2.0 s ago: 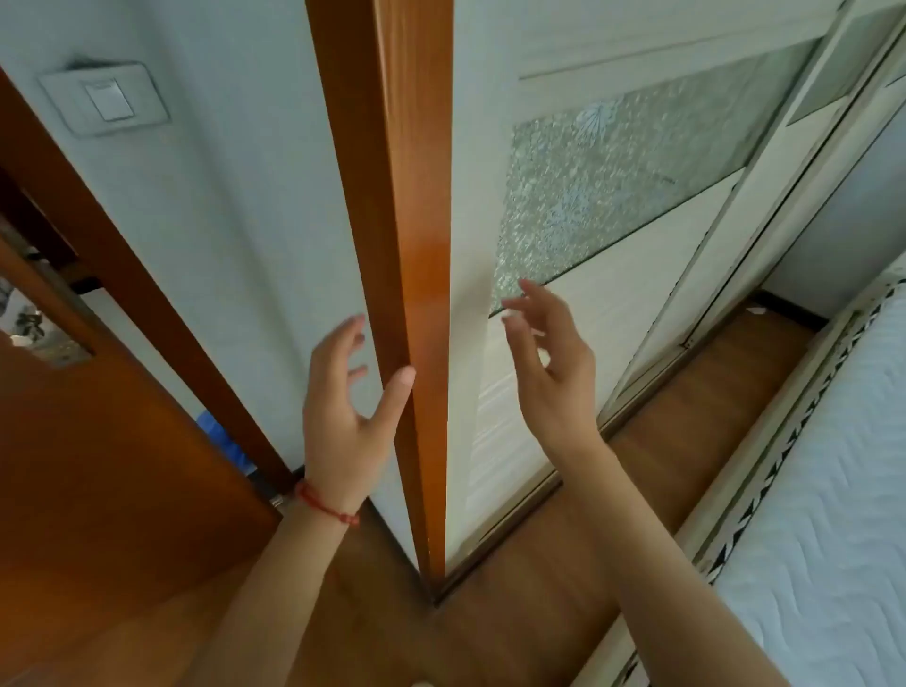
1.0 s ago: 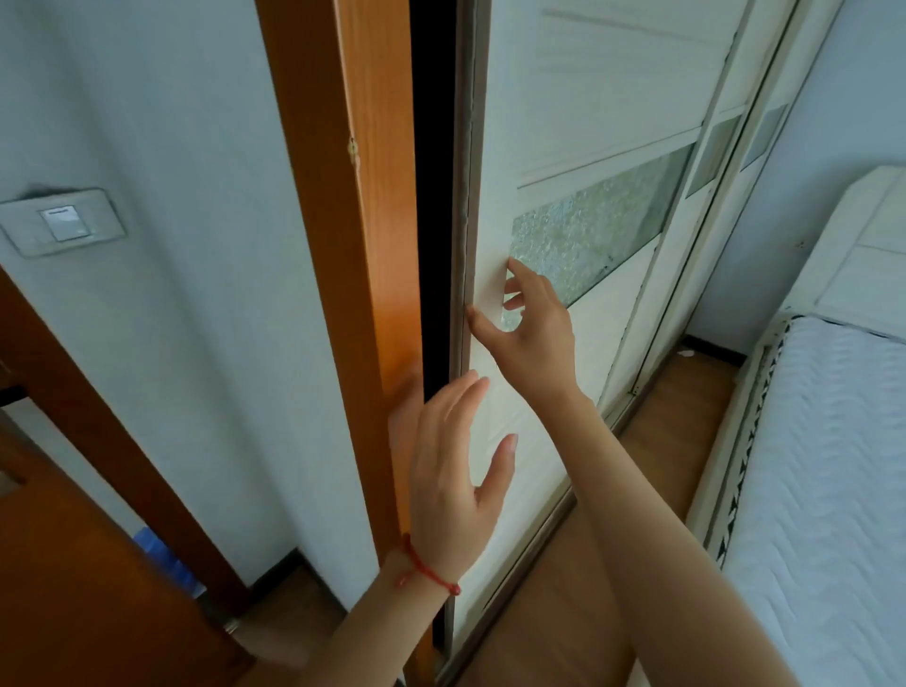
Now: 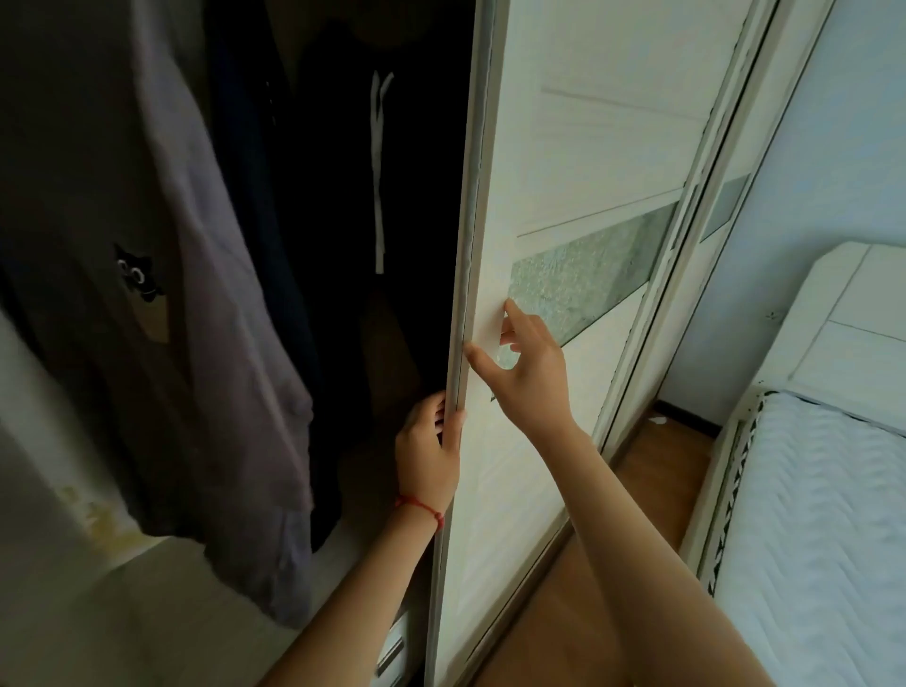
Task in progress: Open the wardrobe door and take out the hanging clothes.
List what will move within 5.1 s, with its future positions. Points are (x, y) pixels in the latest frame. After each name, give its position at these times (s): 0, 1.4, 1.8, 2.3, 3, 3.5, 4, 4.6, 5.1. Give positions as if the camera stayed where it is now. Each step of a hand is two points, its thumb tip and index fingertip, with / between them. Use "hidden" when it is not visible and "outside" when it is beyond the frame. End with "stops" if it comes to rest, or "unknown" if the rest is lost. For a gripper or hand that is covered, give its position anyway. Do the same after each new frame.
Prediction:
white sliding wardrobe door: (573, 290) (647, 228) (671, 175) stops
black Li-Ning T-shirt on blue hanger: (262, 212) (262, 212) (262, 212) (262, 212) (332, 196) (388, 154) (406, 201) (428, 317) (553, 373)
black shorts with white drawstring on purple hanger: (382, 212) (382, 212) (382, 212) (382, 212) (418, 218) (413, 199) (415, 219) (543, 338) (721, 465)
left hand: (462, 409)/(449, 393) (600, 305)/(581, 309) (587, 213)/(581, 200) (430, 40)/(415, 25) outside outside (362, 14)/(379, 27) (429, 223)/(440, 226) (612, 293)/(606, 304)
right hand: (465, 345)/(497, 303) (595, 264)/(613, 244) (605, 165)/(613, 140) (487, 31)/(478, 14) (455, 40)/(465, 59) (461, 17)/(468, 38) (495, 76)/(497, 78) (614, 236)/(616, 230) (894, 380)/(887, 363)

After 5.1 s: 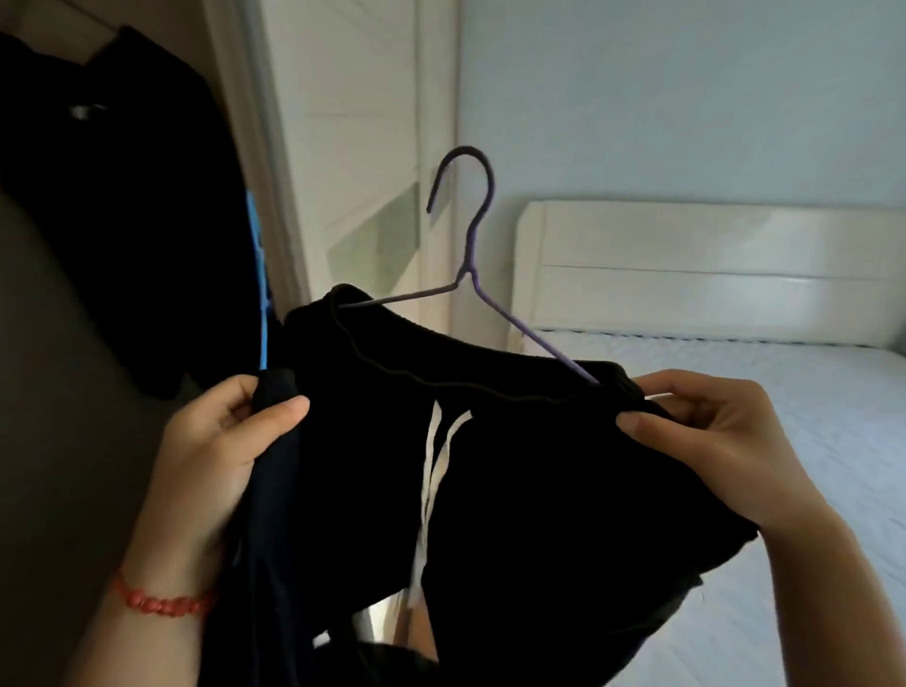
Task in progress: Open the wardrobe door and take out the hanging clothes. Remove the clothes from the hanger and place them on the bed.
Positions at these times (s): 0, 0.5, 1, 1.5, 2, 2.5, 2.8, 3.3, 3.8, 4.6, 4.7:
black Li-Ning T-shirt on blue hanger: (262, 552) (441, 491) (680, 636) outside outside (525, 632) stops
black shorts with white drawstring on purple hanger: (510, 496) outside outside outside outside hidden hidden hidden hidden hidden hidden
navy shorts with white logos on purple hanger: (127, 212) (127, 212) (127, 212) (127, 212) (127, 212) (127, 212) (127, 212) (127, 212) (145, 238) (28, 206) (7, 207)
left hand: (307, 394)/(306, 411) (659, 437)/(649, 443) outside outside outside (461, 563)/(457, 544) (208, 561)/(199, 541) outside outside unknown
right hand: (617, 424)/(604, 401) outside outside outside outside (651, 569)/(646, 553) (425, 485)/(419, 464) (130, 220)/(123, 186) (121, 68)/(140, 56) outside outside

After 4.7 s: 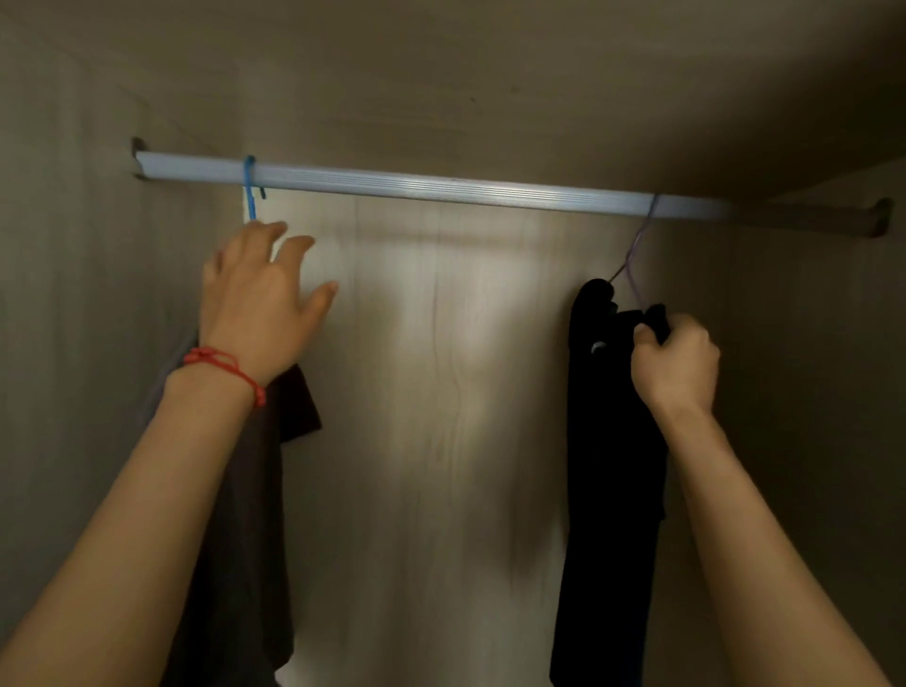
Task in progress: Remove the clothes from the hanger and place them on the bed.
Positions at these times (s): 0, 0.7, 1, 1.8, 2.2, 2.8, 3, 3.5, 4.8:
navy shorts with white logos on purple hanger: (616, 475) (530, 475) (509, 475) (485, 562) outside outside outside hidden hidden
gray cat-print T-shirt on blue hanger: (248, 517) (193, 480) (181, 476) (243, 568) outside outside outside outside hidden
left hand: (329, 283)/(302, 239) (207, 296)/(187, 296) (245, 277)/(240, 285) (299, 407)/(307, 422) (372, 588)/(377, 617) outside outside unknown
right hand: (640, 324)/(650, 326) (570, 325)/(575, 328) (559, 323)/(564, 327) (552, 447)/(552, 451) (577, 660)/(576, 659) outside unknown

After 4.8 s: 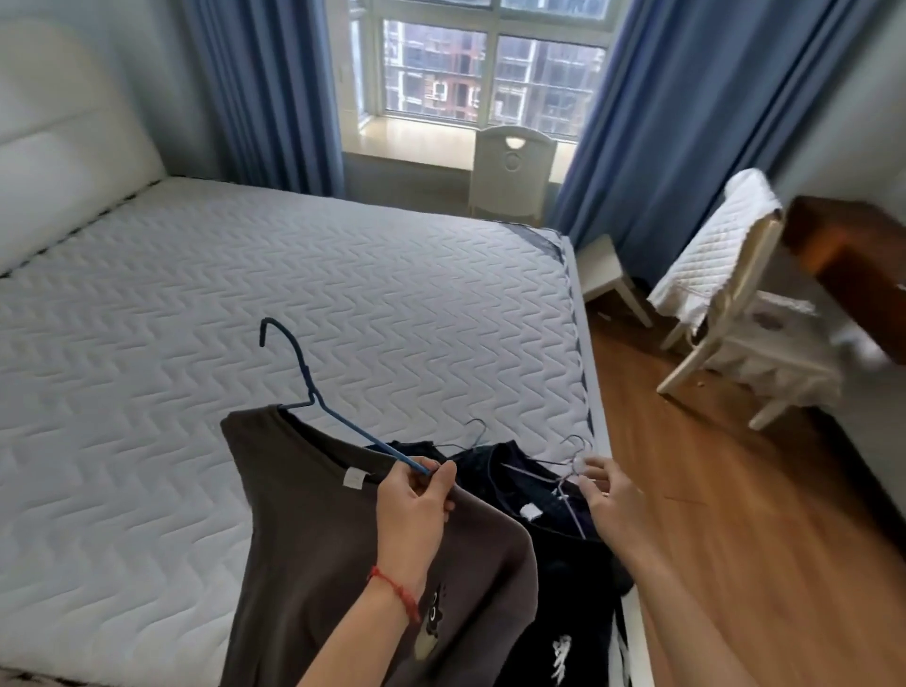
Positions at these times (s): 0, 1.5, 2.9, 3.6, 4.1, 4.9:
navy shorts with white logos on purple hanger: (559, 567) (382, 498) (382, 498) hidden hidden hidden
gray cat-print T-shirt on blue hanger: (361, 567) (779, 603) outside outside (872, 232) (688, 192)
left hand: (450, 458)/(444, 468) (833, 498)/(867, 511) outside (892, 207)/(886, 212) (782, 182)/(775, 184) (617, 196)/(618, 193)
right hand: (579, 476)/(575, 462) outside outside outside outside/(888, 178) (693, 135)/(687, 143)

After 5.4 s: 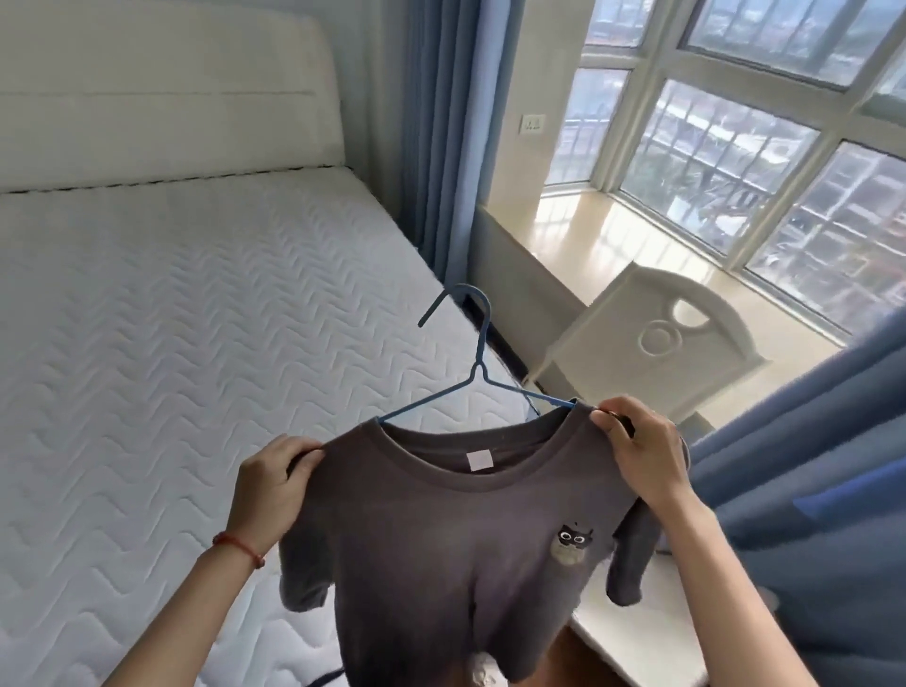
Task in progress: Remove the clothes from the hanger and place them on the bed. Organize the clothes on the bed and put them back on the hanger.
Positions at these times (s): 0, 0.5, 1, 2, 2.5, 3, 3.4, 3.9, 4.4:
gray cat-print T-shirt on blue hanger: (460, 552) (477, 450) (440, 458) (430, 452) (434, 455) (441, 447) (439, 457) stops
left hand: (315, 453)/(322, 451) (352, 388)/(354, 386) (346, 399)/(345, 401) (353, 395)/(341, 388) (448, 458)/(437, 444) stops
right hand: (597, 408)/(593, 411) (527, 333)/(526, 338) (478, 366)/(473, 368) (453, 370)/(450, 359) (532, 399)/(540, 396) (554, 397)/(557, 393) (540, 399)/(542, 399) (542, 401)/(542, 398) (479, 409)/(480, 398)

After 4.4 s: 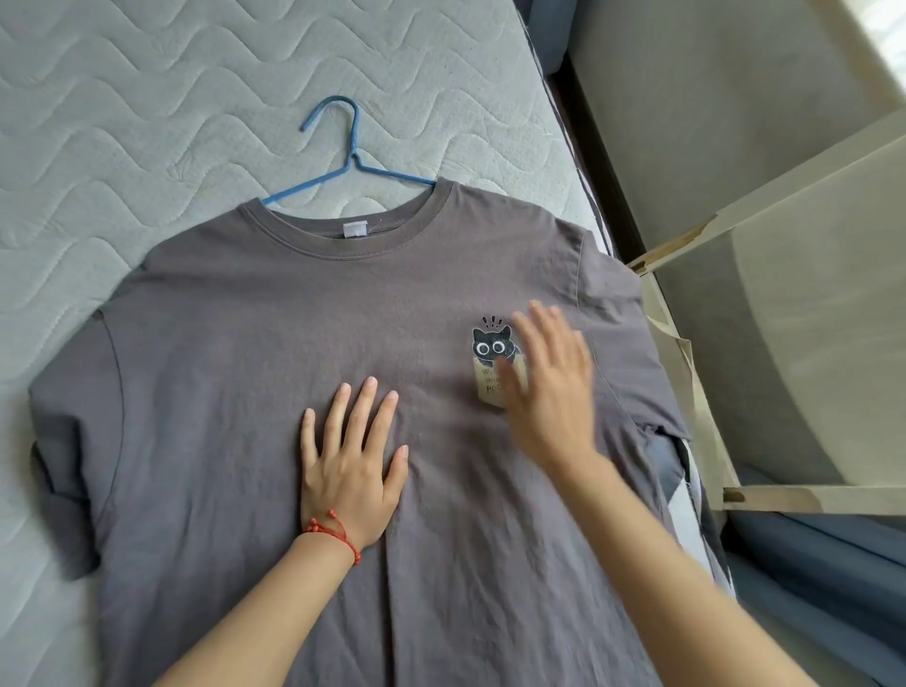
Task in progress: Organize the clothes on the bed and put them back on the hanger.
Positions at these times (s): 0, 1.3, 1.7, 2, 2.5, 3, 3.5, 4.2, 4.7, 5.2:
gray cat-print T-shirt on blue hanger: (375, 446) (387, 449) (395, 453) (379, 466) (388, 498) (344, 529) stops
left hand: (399, 444)/(387, 393) (91, 441)/(106, 442) outside outside (23, 602)/outside outside/(266, 646) outside unknown
right hand: (503, 354)/(515, 318) (442, 386)/(454, 344) (441, 387)/(454, 343) (442, 386)/(454, 343) (462, 520)/(489, 459) (479, 618)/(499, 551) outside outside unknown

